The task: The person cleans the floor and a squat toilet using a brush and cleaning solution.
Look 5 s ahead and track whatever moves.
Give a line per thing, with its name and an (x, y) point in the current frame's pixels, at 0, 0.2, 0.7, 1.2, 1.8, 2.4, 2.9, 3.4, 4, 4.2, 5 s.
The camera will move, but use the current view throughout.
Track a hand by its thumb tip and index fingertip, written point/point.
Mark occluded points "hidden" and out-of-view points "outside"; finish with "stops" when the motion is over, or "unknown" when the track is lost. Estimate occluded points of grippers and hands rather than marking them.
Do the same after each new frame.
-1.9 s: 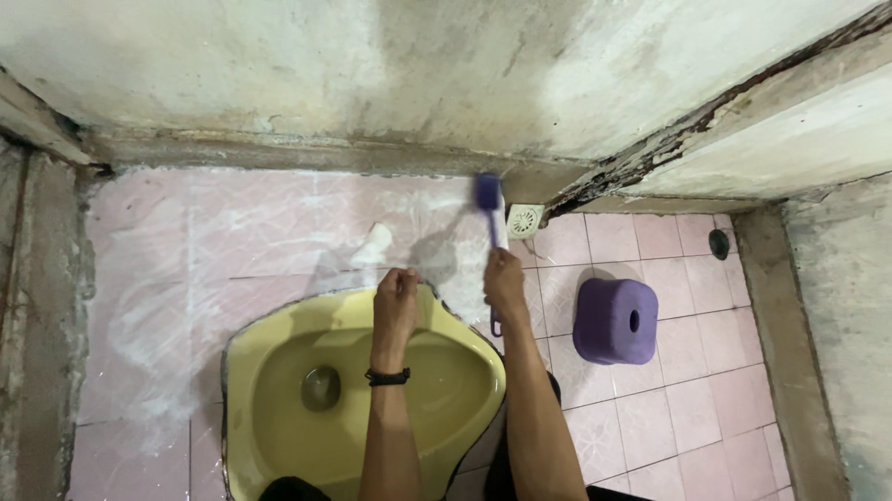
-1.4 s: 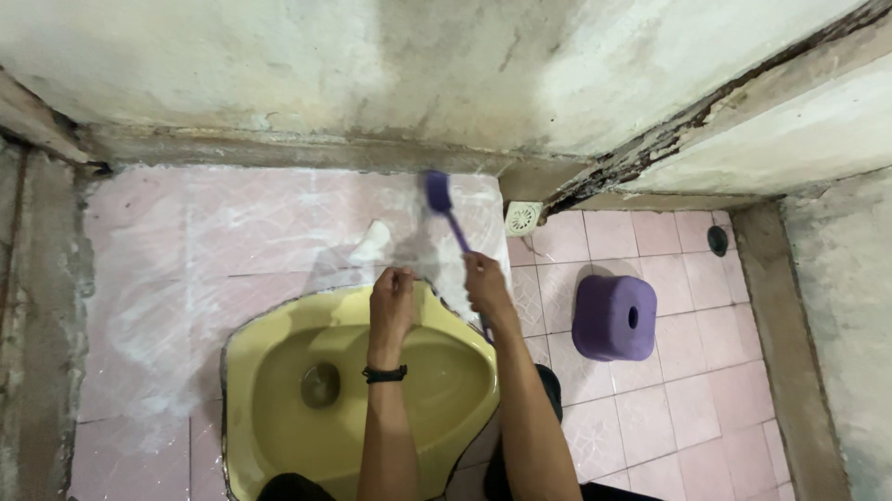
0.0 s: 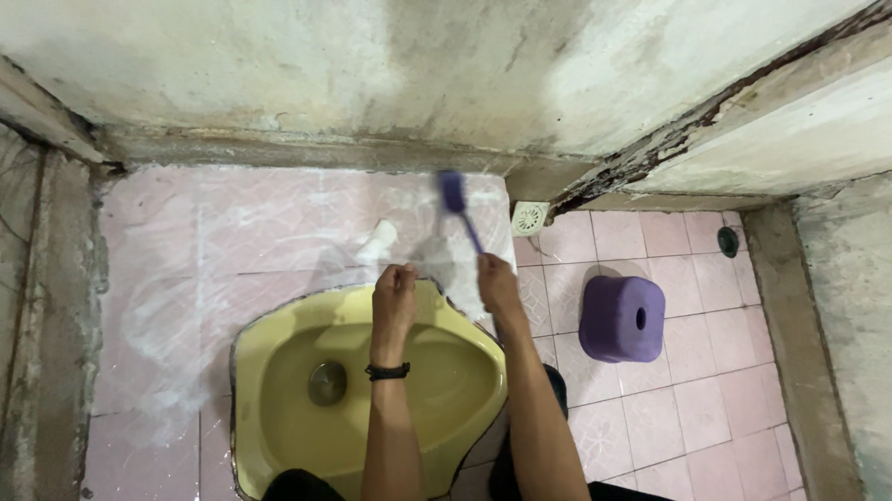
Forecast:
purple long-handled scrub brush: (468, 225) (466, 231) (505, 235) (508, 242) (515, 248) (509, 254) (478, 261) (467, 277) (463, 283) (513, 280) (466, 281)
right hand: (482, 256)/(479, 258) (485, 267)/(479, 268) (507, 268)/(507, 270) (515, 273)/(513, 270) (517, 283)/(512, 281) (507, 290)/(500, 291) (492, 305)/(490, 298) (484, 331)/(478, 326) (481, 341)/(474, 335) (509, 329)/(502, 323) (484, 333)/(481, 323)

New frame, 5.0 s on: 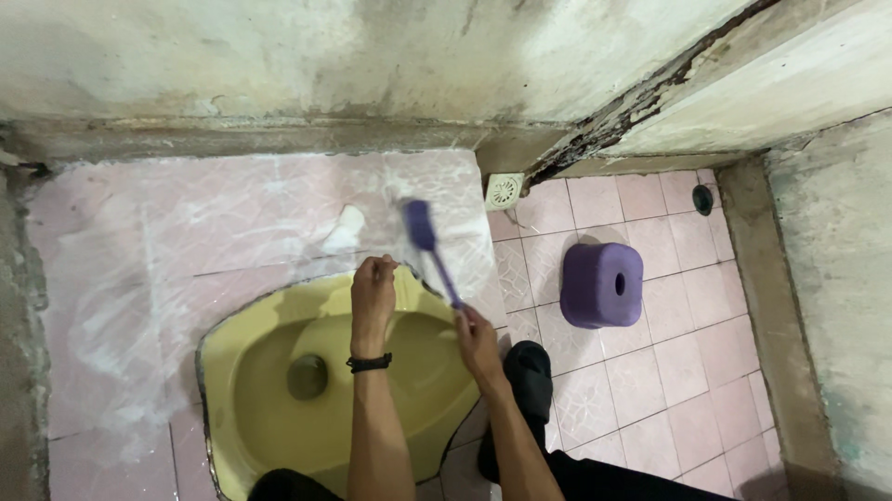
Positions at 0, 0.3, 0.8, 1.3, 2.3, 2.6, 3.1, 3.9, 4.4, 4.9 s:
purple long-handled scrub brush: (438, 262) (443, 252) (458, 238) (408, 232) (439, 243) (344, 250) (339, 270) (466, 265) (459, 270) (476, 275)
left hand: (389, 257)/(396, 270) (390, 258)/(397, 271) (380, 257)/(388, 269) (375, 259)/(385, 272) (330, 257)/(341, 269) (311, 262)/(323, 274) (297, 267)/(311, 278) (295, 269)/(309, 280) (293, 273)/(306, 285) (299, 274)/(313, 285)
right hand: (459, 313)/(456, 303) (459, 303)/(455, 300) (461, 282)/(460, 293) (425, 275)/(428, 284) (442, 284)/(445, 297) (374, 295)/(379, 305) (374, 314)/(384, 316) (458, 313)/(453, 327) (454, 321)/(450, 329) (469, 321)/(472, 334)

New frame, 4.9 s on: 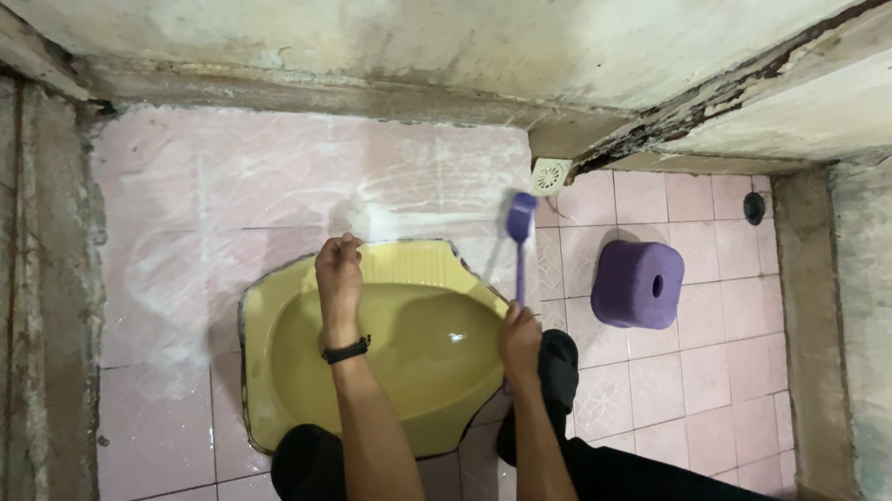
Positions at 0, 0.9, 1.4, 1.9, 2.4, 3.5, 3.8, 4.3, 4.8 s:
purple long-handled scrub brush: (520, 257) (423, 256) (347, 257) (372, 244) (378, 236) (324, 254) (368, 221) (321, 219) (278, 224)
left hand: (348, 236)/(360, 248) (359, 235)/(367, 249) (300, 245)/(312, 256) (263, 252)/(280, 263) (209, 274)/(230, 281) (185, 283)/(211, 287) (177, 290)/(203, 296) (167, 299)/(191, 303) (140, 336)/(167, 336)
right hand: (508, 303)/(508, 316) (443, 307)/(446, 318) (373, 313)/(381, 321) (381, 298)/(386, 314) (388, 293)/(391, 309) (349, 309)/(356, 317) (373, 276)/(384, 286) (344, 268)/(356, 280) (313, 262)/(331, 267)

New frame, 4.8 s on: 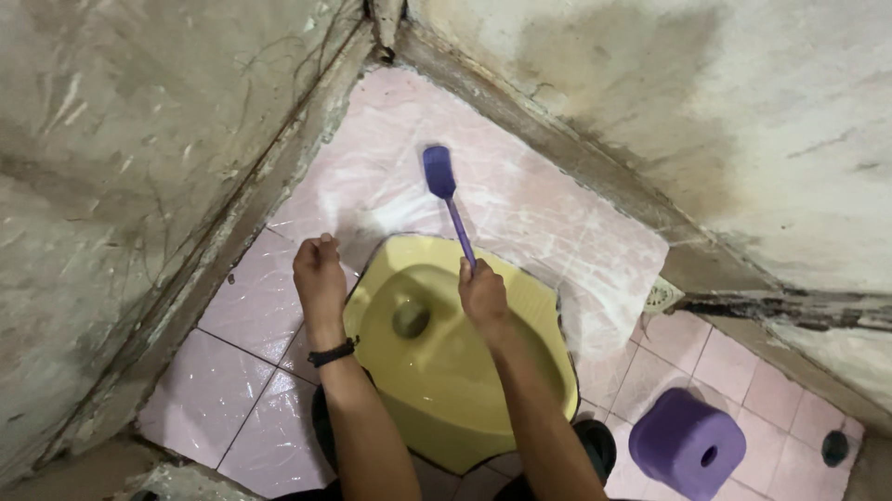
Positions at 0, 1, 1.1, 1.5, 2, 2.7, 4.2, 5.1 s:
purple long-handled scrub brush: (454, 214) (406, 262) (404, 266) (421, 254) (448, 252) (549, 209) (536, 215) (482, 199)
left hand: (326, 236)/(338, 248) (354, 274)/(360, 277) (359, 273)/(365, 276) (381, 268)/(386, 272) (407, 263)/(412, 267) (431, 257)/(433, 265) (511, 283)/(508, 289) (476, 257)/(469, 272)
right hand: (462, 259)/(468, 271) (451, 277)/(448, 269) (448, 287)/(456, 283) (463, 289)/(473, 294) (490, 284)/(495, 282) (554, 251)/(557, 264) (536, 259)/(528, 277) (576, 238)/(557, 258)

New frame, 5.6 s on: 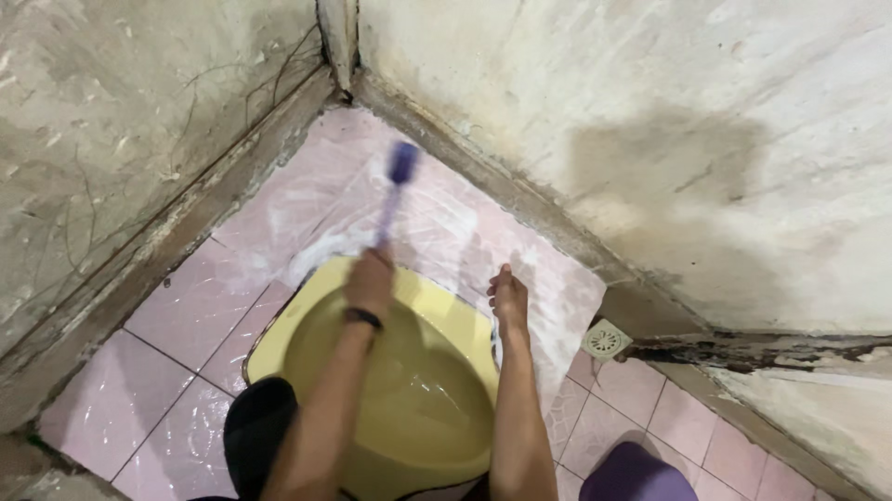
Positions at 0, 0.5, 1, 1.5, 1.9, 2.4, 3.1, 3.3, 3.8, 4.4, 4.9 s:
purple long-handled scrub brush: (392, 203) (385, 198) (420, 202) (401, 205) (407, 211) (389, 210) (463, 250) (417, 216) (437, 237) (480, 271) (473, 268)
left hand: (386, 245)/(377, 264) (383, 239)/(378, 262) (417, 248)/(410, 266) (407, 254)/(404, 276) (407, 256)/(405, 274) (390, 259)/(389, 278) (446, 296)/(433, 307) (416, 265)/(410, 281) (432, 284)/(424, 303) (457, 313)/(443, 324) (447, 308)/(434, 316)
right hand: (506, 265)/(491, 283) (502, 268)/(488, 285) (467, 281)/(475, 296) (491, 292)/(501, 310) (490, 294)/(499, 312) (488, 289)/(495, 308) (480, 319)/(486, 330) stops

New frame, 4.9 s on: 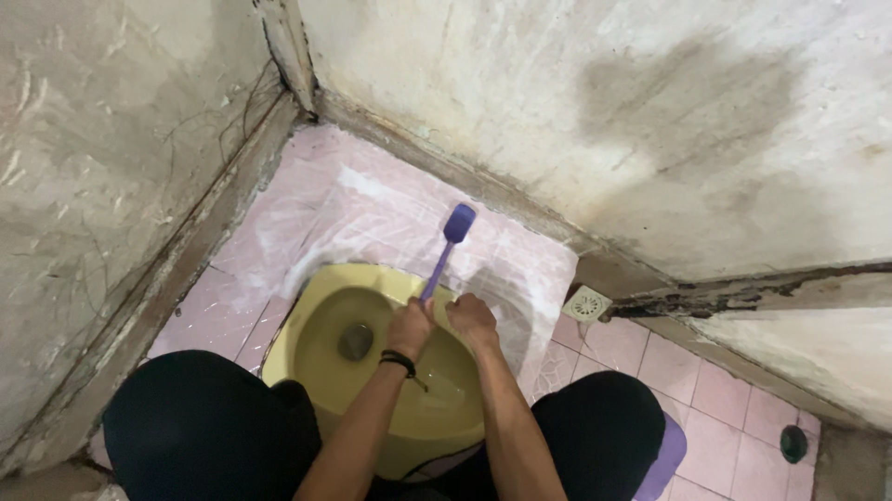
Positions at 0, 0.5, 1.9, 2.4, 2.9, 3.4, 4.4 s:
purple long-handled scrub brush: (443, 257) (435, 251) (340, 190) (297, 155) (329, 166) (320, 167) (271, 181)
left hand: (423, 297)/(415, 306) (422, 293)/(410, 301) (337, 223)/(333, 240) (305, 188)/(305, 208) (337, 205)/(335, 222) (325, 204)/(324, 220) (281, 217)/(285, 235)
right hand: (448, 303)/(457, 312) (446, 303)/(455, 309) (424, 300)/(433, 304) (402, 287)/(414, 293) (386, 273)/(398, 280) (381, 273)/(395, 282) (374, 271)/(386, 276)

